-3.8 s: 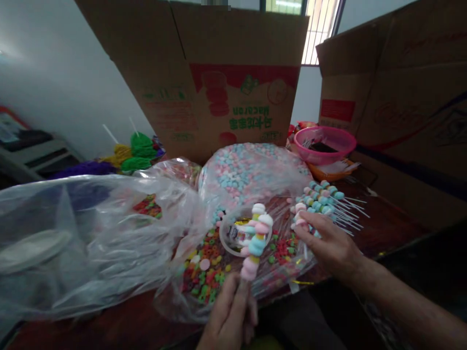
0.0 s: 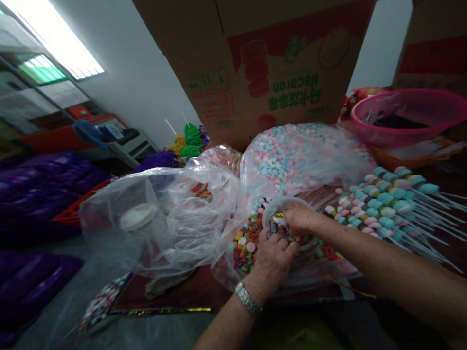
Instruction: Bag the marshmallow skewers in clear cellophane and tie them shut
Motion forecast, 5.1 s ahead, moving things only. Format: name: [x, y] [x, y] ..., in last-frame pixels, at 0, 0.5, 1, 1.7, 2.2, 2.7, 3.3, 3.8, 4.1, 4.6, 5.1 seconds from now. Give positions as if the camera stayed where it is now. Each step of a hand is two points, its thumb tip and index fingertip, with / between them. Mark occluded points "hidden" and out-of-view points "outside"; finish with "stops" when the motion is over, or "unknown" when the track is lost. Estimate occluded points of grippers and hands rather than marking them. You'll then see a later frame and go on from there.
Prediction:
clear plastic tub of gold twist ties: [286, 220] [281, 218] [279, 219] [283, 224] [267, 210] [279, 196] [286, 199] stops
stack of printed cellophane bags: [279, 225] [276, 224] [273, 224] [273, 205] [318, 180] [284, 242] [293, 239] [304, 231] [303, 226] stops
printed clear cellophane bag: hidden hidden hidden hidden hidden hidden hidden [301, 243] [297, 242] [314, 256] [313, 255]
left hand: [292, 249]/[295, 249] [294, 250]/[296, 248] [293, 251]/[296, 247] [295, 252]/[297, 248] [273, 234]/[276, 236] [286, 214]/[285, 216] [288, 246]/[283, 238] [295, 243]/[291, 246] [296, 249]/[293, 239] [310, 263]/[303, 259] [308, 258]/[308, 264]

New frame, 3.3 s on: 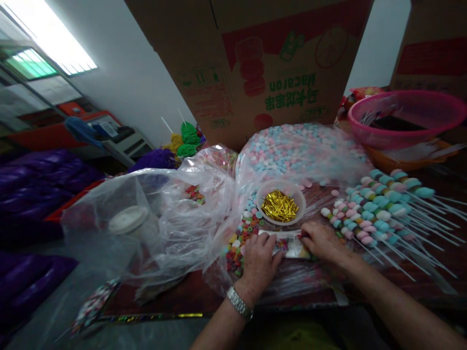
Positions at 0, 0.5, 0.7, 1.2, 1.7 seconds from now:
stack of printed cellophane bags: [286, 244] [295, 238] [294, 234] stops
printed clear cellophane bag: hidden [295, 248] [291, 247] [307, 261] [306, 260]
left hand: [282, 250]/[277, 241] [288, 248]/[284, 251] [289, 254]/[286, 243] [303, 269]/[297, 264] [301, 263]/[302, 269]
right hand: [302, 235]/[302, 238] [300, 245]/[294, 236] [296, 248]/[295, 254] [310, 256]/[313, 266] [314, 250]/[324, 272]

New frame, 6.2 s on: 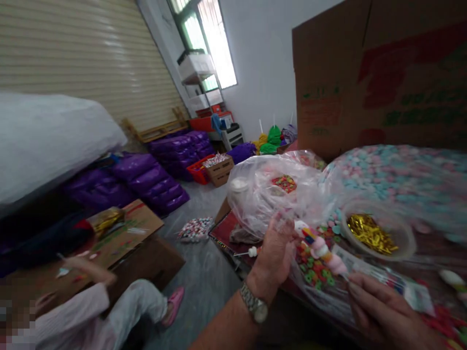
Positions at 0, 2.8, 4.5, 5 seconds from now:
printed clear cellophane bag: [303, 234] [281, 250] hidden hidden
pastel marshmallow skewer: [320, 248] [300, 262] hidden hidden
left hand: [291, 215]/[293, 209] [273, 213]/[278, 223] outside outside
right hand: [349, 285]/[350, 298] [335, 304]/[325, 287] unknown

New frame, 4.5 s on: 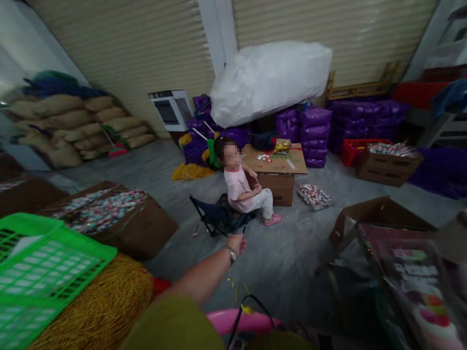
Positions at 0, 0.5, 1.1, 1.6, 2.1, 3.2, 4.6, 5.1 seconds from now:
left hand: [254, 225]/[255, 226] [265, 238]/[266, 236] unknown

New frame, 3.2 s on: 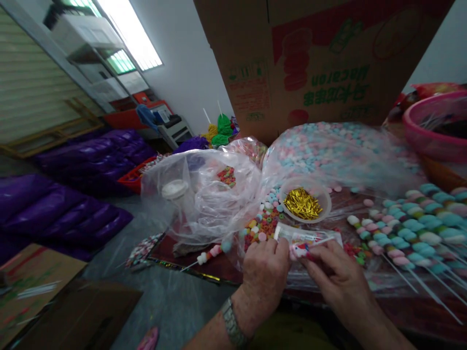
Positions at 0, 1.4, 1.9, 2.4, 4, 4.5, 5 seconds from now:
printed clear cellophane bag: [296, 251] [300, 255] [294, 279] [280, 304] [270, 260] [270, 258] [270, 269]
pastel marshmallow skewer: [293, 251] [297, 259] [292, 284] [280, 304] [270, 260] [270, 258] [270, 269]
left hand: [284, 251]/[284, 252] [300, 256]/[302, 274] [305, 264]/[306, 277] unknown
right hand: [307, 260]/[303, 261] [307, 256]/[307, 268] [305, 256]/[301, 262] [311, 285]/[293, 273] [306, 198]/[307, 198] [283, 229]/[275, 230] [282, 254]/[266, 233]

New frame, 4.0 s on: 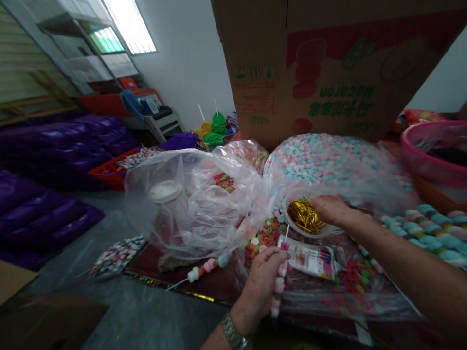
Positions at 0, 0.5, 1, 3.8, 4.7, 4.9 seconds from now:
printed clear cellophane bag: [279, 280] [280, 279] [281, 292] hidden hidden hidden
pastel marshmallow skewer: [279, 280] [280, 279] [281, 292] hidden hidden hidden
printed clear cellophane bag: hidden hidden hidden [320, 265] [334, 281] [342, 292]
left hand: [286, 253]/[284, 265] [287, 250]/[286, 264] [291, 257]/[288, 276] [311, 257]/[304, 252] [326, 291]/[328, 271] [337, 294]/[328, 301]
right hand: [312, 210]/[312, 210] [296, 246]/[285, 245] [292, 273]/[274, 248] [432, 327]/[421, 325] [348, 286]/[349, 300] [354, 291]/[357, 309]

